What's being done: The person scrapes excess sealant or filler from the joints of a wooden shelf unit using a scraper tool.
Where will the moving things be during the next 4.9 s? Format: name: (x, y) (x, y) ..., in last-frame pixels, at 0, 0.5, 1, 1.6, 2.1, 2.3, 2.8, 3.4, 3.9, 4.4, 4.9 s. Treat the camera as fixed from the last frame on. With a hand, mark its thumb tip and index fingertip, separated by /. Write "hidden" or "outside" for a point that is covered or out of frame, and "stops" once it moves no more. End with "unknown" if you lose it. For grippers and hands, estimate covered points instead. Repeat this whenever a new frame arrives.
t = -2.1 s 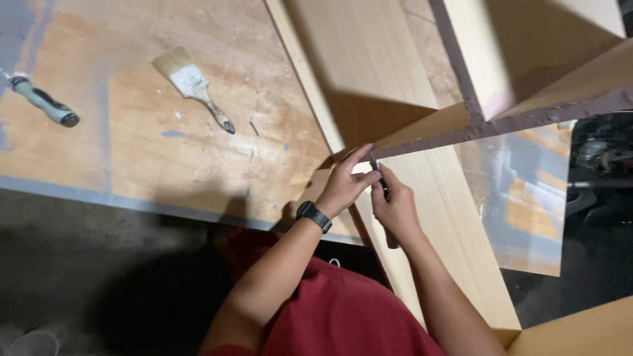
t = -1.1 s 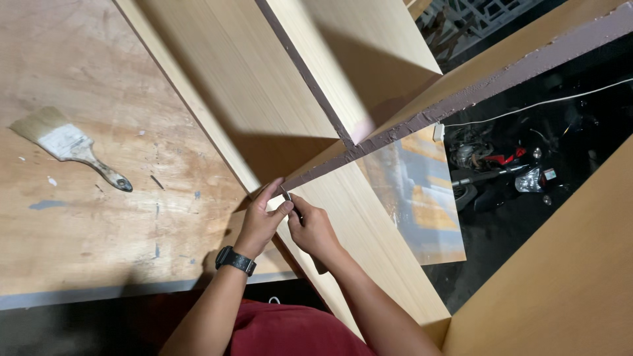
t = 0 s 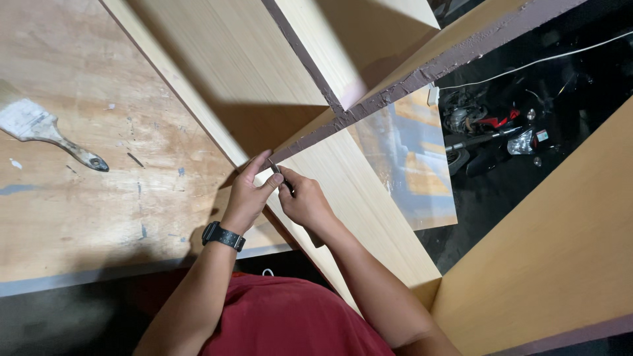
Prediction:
green-handled chisel scraper: (293, 199) (295, 198) (296, 198) (296, 197) (295, 197) (294, 198) (293, 198) (294, 196) (312, 207) (312, 213) (296, 201)
left hand: (281, 175)/(268, 149) (283, 174)/(270, 149) (282, 175)/(269, 150) (282, 175)/(269, 151) (282, 174)/(268, 149) (284, 175)/(269, 149) (281, 174)/(268, 151) (281, 170)/(268, 149) (277, 183)/(264, 150) (269, 185)/(263, 151) (281, 176)/(267, 149)
right hand: (282, 186)/(276, 168) (284, 186)/(278, 169) (283, 182)/(277, 168) (283, 182)/(276, 168) (284, 185)/(276, 169) (283, 185)/(276, 168) (282, 185)/(275, 170) (283, 183)/(276, 173) (298, 202)/(290, 200) (299, 202)/(289, 199) (282, 186)/(275, 171)

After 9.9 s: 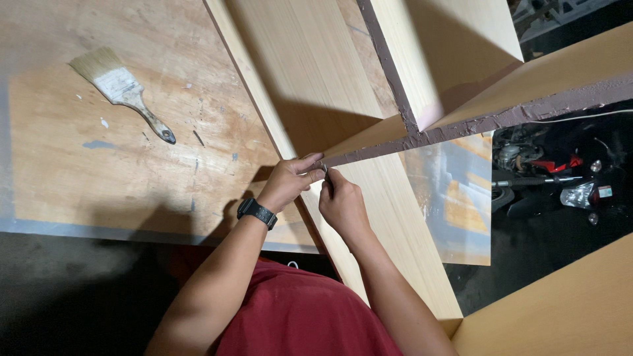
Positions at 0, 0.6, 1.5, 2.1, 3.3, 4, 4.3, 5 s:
green-handled chisel scraper: (332, 198) (330, 195) (345, 226) (302, 213) (286, 169) stops
left hand: (327, 173)/(320, 153) (325, 170)/(320, 154) (315, 177)/(315, 154) (291, 175)/(285, 182) (313, 168)/(324, 160) (317, 166)/(318, 166) stops
right hand: (328, 187)/(323, 183) (325, 183)/(325, 188) (336, 206)/(327, 198) (310, 193)/(304, 183) (309, 172)/(325, 178) (303, 165)/(324, 173) (307, 164)/(326, 171) (310, 167)/(325, 170)

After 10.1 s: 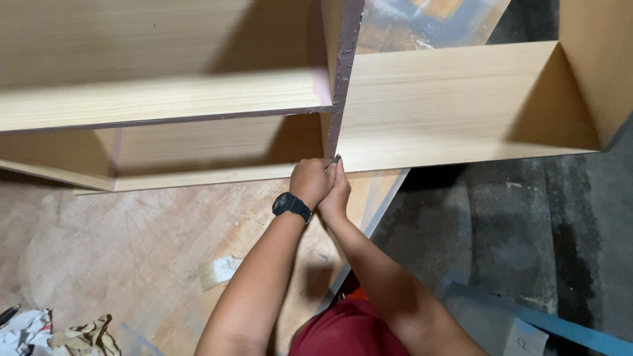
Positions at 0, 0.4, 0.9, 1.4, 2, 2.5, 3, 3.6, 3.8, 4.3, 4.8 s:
green-handled chisel scraper: (325, 186) (347, 216) (388, 241) (394, 215) (414, 173) (404, 172) (384, 170) (377, 150) stops
left hand: (334, 167)/(333, 164) (347, 179)/(335, 167) (364, 224)/(366, 219) (332, 200)/(337, 214) (332, 173)/(309, 164) (336, 146)/(323, 141) (341, 163)/(318, 151) (347, 147)/(320, 141) stops
right hand: (330, 169)/(337, 157) (347, 190)/(353, 171) (374, 238)/(367, 236) (383, 205)/(373, 205) (400, 165)/(386, 159) (387, 169)/(372, 163) (366, 166)/(355, 165) (362, 152)/(344, 147) stops

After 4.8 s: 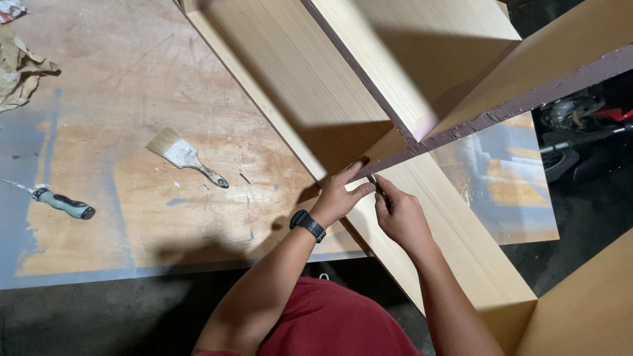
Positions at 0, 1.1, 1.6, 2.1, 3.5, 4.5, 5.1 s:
green-handled chisel scraper: (389, 208) (389, 205) (389, 206) (388, 203) (387, 203) (387, 251) (382, 255)
left hand: (378, 185)/(363, 160) (372, 181)/(359, 161) (372, 181)/(359, 159) (374, 179)/(362, 161) (378, 179)/(364, 162) (349, 184)/(342, 181) (349, 189)/(344, 179)
right hand: (380, 198)/(373, 179) (380, 194)/(373, 179) (379, 197)/(373, 179) (378, 192)/(372, 179) (378, 194)/(373, 182) (378, 232)/(369, 233) (372, 238)/(365, 241)

